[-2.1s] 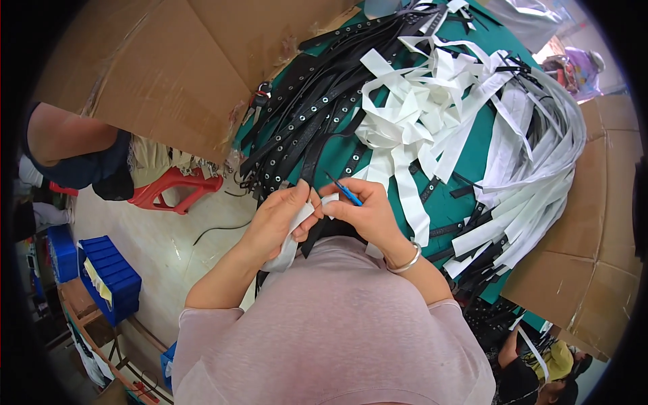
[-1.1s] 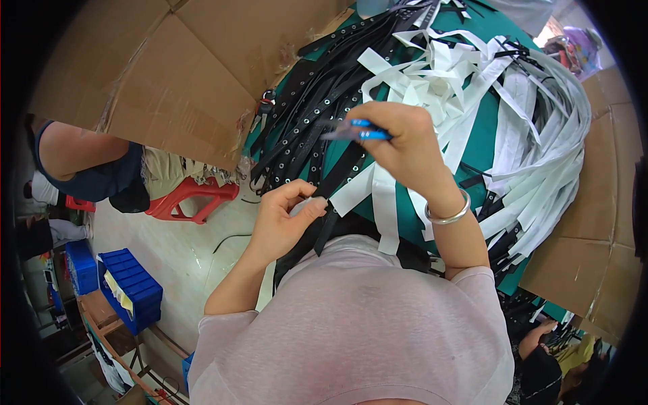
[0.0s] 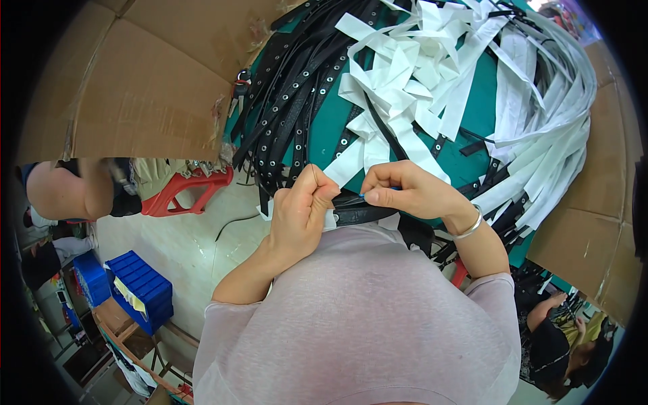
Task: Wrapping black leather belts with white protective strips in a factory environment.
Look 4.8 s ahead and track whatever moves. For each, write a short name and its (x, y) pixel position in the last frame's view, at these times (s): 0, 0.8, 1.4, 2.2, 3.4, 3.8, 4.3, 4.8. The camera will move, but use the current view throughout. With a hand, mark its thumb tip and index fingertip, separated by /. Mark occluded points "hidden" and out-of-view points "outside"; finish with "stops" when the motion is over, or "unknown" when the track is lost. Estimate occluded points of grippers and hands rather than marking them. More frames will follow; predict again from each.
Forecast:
blue thread snips: hidden (468, 110) (468, 132) stops
black eyelet belt: (354, 206) (384, 185) (362, 156) (394, 123) (328, 111) (338, 115) (350, 113) (351, 104)
white protective sleeve: (329, 219) (296, 225) (303, 216) (339, 180) (284, 213) (281, 215) (300, 194) (301, 193)
left hand: (333, 184)/(327, 190) (298, 185)/(298, 172) (293, 178)/(302, 181) (327, 141)/(306, 115) (295, 225)/(291, 232) (287, 224)/(293, 234) (293, 179)/(322, 205) (305, 168)/(326, 191)
right hand: (364, 199)/(365, 201) (466, 118)/(468, 115) (381, 138)/(371, 136) (369, 143)/(369, 119) (304, 143)/(293, 148) (318, 132)/(310, 124) (344, 100)/(321, 102) (344, 119)/(327, 105)

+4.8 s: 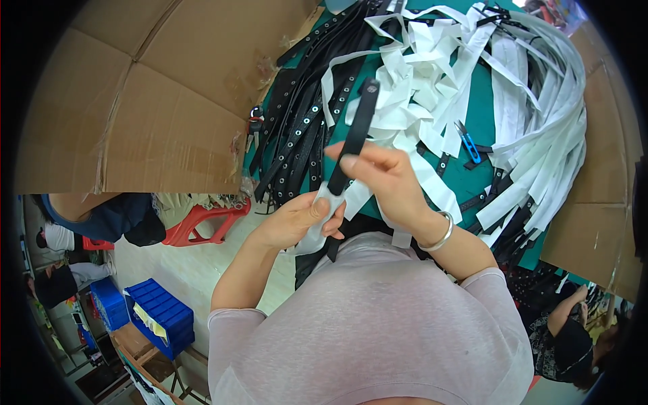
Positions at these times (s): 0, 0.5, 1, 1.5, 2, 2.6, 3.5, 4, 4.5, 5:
black eyelet belt: (356, 137) (375, 95) (385, 8) outside hidden hidden (497, 170) (533, 172) (541, 179) hidden
white protective sleeve: (319, 221) (309, 224) (322, 200) (369, 224) (425, 80) hidden (557, 93) (570, 103) (578, 127) (560, 166)
left hand: (321, 198)/(341, 217) (359, 202)/(346, 193) (375, 136)/(360, 134) (400, 54)/(379, 69) (363, 0)/(405, 56) unknown
right hand: (351, 152)/(335, 139) (380, 73)/(369, 54) (356, 65)/(338, 42) unknown

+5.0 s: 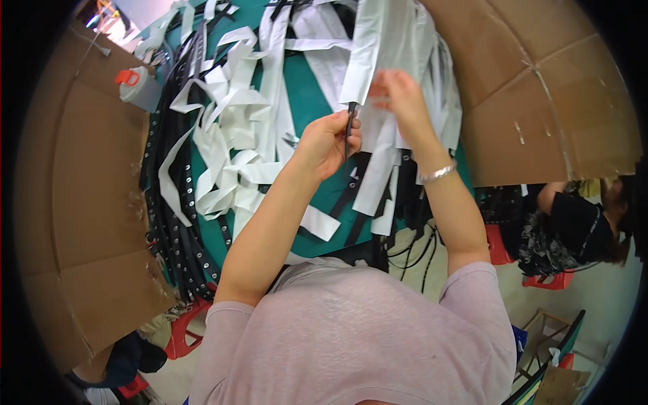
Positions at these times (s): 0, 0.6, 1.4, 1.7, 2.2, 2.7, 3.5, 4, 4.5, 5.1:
blue thread snips: (307, 157) (311, 160) (347, 124) (343, 121) (361, 126) hidden hidden hidden hidden hidden
black belt in white sleeve: (360, 61) (331, 62) (335, 70) (340, 71) (345, 72) (288, 120) (288, 120) (288, 120) hidden hidden
white protective sleeve: hidden hidden hidden hidden hidden (252, 193) (231, 309) (239, 326) (209, 393) (191, 288)
black eyelet belt: hidden hidden hidden hidden hidden hidden hidden (203, 248) (203, 248) (207, 227)
left hand: (342, 109)/(351, 112) (309, 128)/(315, 111) (303, 113)/(309, 121) (307, 111)/(312, 121) (316, 112)/(322, 114) (256, 196)/(248, 181) (191, 325)/(172, 278) outside (136, 400)/outside (182, 280)/(187, 271)
right hand: (375, 73)/(365, 80) (312, 159)/(312, 153) (352, 129)/(348, 122) (343, 132)/(346, 117) (359, 132)/(363, 121) (464, 169)/(472, 162) (191, 299)/(189, 297) (205, 211)/(193, 195) (226, 186)/(235, 161) (238, 220)/(233, 223)

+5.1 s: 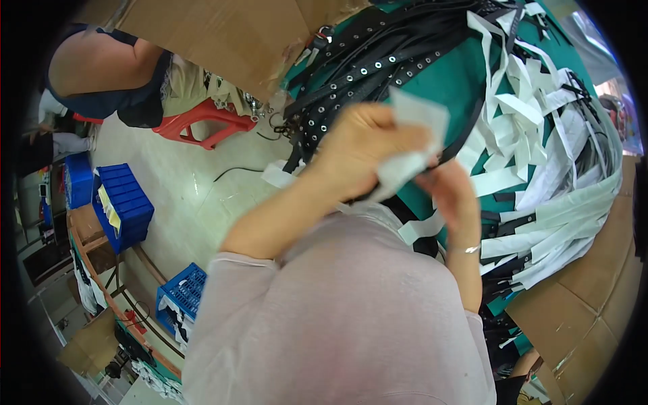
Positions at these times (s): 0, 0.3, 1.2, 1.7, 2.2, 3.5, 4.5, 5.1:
white protective sleeve: (405, 152) (414, 217) (388, 196) (301, 184) hidden hidden hidden hidden
black eyelet belt: (461, 137) (513, 116) (531, 108) (534, 143) (536, 138) (530, 140) (479, 134) (556, 178)
white protective sleeve: (446, 189) (446, 189) (446, 189) (446, 189) (446, 189) (155, 307) (421, 204) (421, 192)
left hand: (419, 139)/(422, 137) (448, 205)/(451, 198) (417, 188)/(416, 178) (388, 183)/(396, 188) (385, 219)/(388, 216) (82, 280)/(82, 251) (421, 190)/(424, 176) (427, 187)/(430, 172)
right hand: (465, 162)/(439, 146) (525, 157)/(513, 141) (514, 151)/(508, 124) (479, 174)/(470, 165) (520, 174)/(511, 167) (506, 160)/(499, 158) (428, 184)/(428, 189) (524, 190)/(489, 178)

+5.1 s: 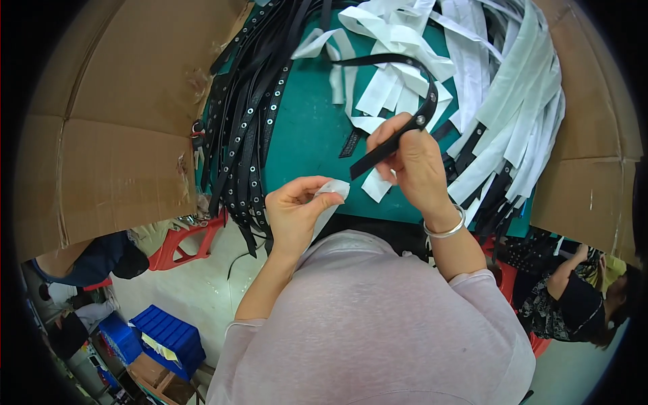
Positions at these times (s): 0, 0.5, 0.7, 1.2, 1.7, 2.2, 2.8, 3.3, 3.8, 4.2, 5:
black eyelet belt: (425, 86) (410, 107) (393, 108) (329, 131) (344, 115) (377, 107) (313, 106) (314, 123) (287, 124) (301, 137) (292, 122)
white protective sleeve: (326, 208) (336, 199) (331, 211) (286, 244) (279, 236) (285, 251) (269, 254) (275, 257) (263, 246) (271, 236) (257, 224)
left hand: (337, 195)/(330, 180) (339, 204)/(327, 184) (335, 202)/(327, 190) (283, 211)/(275, 220) (290, 215)/(269, 210) (293, 241)/(311, 241) (287, 223)/(296, 228) (296, 227)/(303, 229) (282, 217)/(289, 219) (294, 213)/(297, 218) (285, 198)/(289, 206)
right hand: (411, 128)/(375, 145) (370, 150)/(351, 157) (355, 155)/(350, 166) (309, 187)/(304, 192) (310, 180)/(302, 165) (317, 206)/(310, 194) (290, 179)/(280, 177) (300, 141)/(286, 143) (281, 166)/(274, 174) (300, 132)/(294, 138) (285, 169)/(282, 170)

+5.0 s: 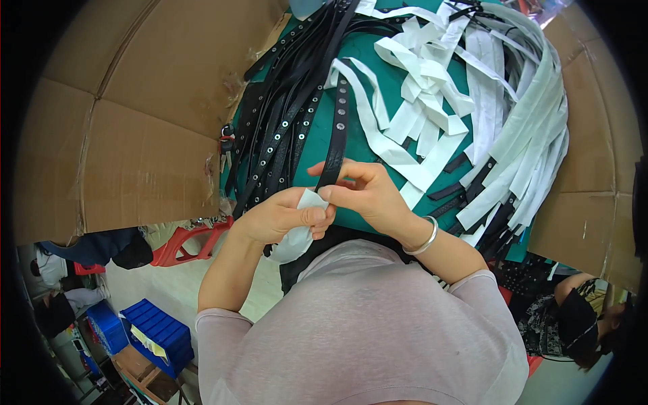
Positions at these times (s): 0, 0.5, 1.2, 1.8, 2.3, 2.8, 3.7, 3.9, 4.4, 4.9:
black eyelet belt: (337, 142) (352, 145) (439, 110) (513, 89) (546, 85) (446, 221) hidden hidden hidden hidden
white protective sleeve: (298, 233) (306, 240) (321, 219) (378, 182) (432, 156) (500, 124) (508, 143) stops
white protective sleeve: hidden hidden (431, 199) (431, 199) (431, 199) (431, 199) (286, 237) (312, 249) (254, 270) (227, 379)
left hand: (326, 211)/(325, 218) (326, 228)/(329, 232) (361, 206)/(375, 162) (408, 141)/(411, 173) (404, 184)/(401, 189) (445, 178)/(449, 166) (189, 268)/(187, 249) (262, 242)/(257, 235) (245, 278)/(243, 273) outside
right hand: (327, 185)/(322, 185) (359, 129)/(349, 129) (426, 115)/(426, 108) (465, 101)/(449, 100) (488, 115)/(482, 120) (457, 16)/outside (234, 238)/(236, 239) (281, 232)/(280, 227) (306, 240)/(290, 223) (255, 189)/(269, 193)

